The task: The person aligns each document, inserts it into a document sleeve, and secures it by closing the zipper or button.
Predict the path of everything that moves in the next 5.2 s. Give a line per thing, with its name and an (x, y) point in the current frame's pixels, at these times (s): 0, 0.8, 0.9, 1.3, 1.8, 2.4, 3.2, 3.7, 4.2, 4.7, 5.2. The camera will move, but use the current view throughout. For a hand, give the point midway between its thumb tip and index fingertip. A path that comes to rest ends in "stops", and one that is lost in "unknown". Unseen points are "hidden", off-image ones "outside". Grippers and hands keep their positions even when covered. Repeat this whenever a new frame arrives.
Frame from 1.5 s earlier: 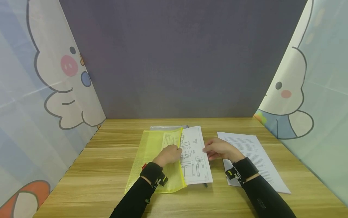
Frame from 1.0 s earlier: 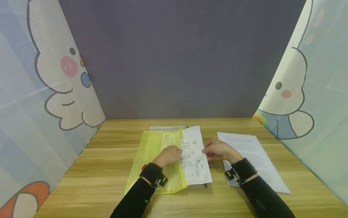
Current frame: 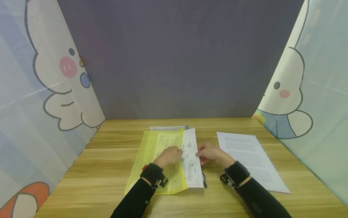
yellow mesh zipper sleeve: (160, 160) (160, 161) (160, 161) (162, 161) (162, 161) (162, 162) (164, 162) (164, 163) (165, 163) stops
technical drawing sheets: (177, 159) (177, 159) (177, 158) (176, 159) (174, 159) (172, 161) (171, 161) (172, 161) (170, 162) stops
left hand: (181, 155) (181, 154) (181, 154) (182, 156) (182, 156) (183, 157) (184, 156) (184, 157) (185, 157) (185, 159) (186, 160)

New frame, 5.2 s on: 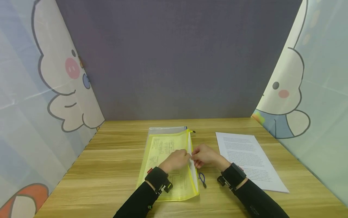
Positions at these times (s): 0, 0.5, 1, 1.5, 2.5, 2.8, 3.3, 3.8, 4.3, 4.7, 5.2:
right hand: (191, 162) (190, 162) (190, 163) (191, 163) (193, 164) (193, 164) (192, 164) (193, 164) (195, 161) (196, 161) (198, 154)

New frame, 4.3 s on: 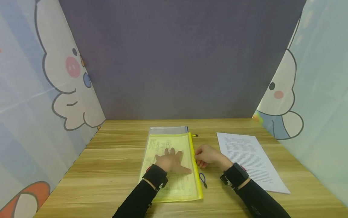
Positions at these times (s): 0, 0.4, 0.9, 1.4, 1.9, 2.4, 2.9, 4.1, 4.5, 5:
right hand: (195, 161) (196, 161) (198, 154) (197, 144) (193, 138) (190, 137) (191, 136) (191, 137) (192, 138) (192, 140)

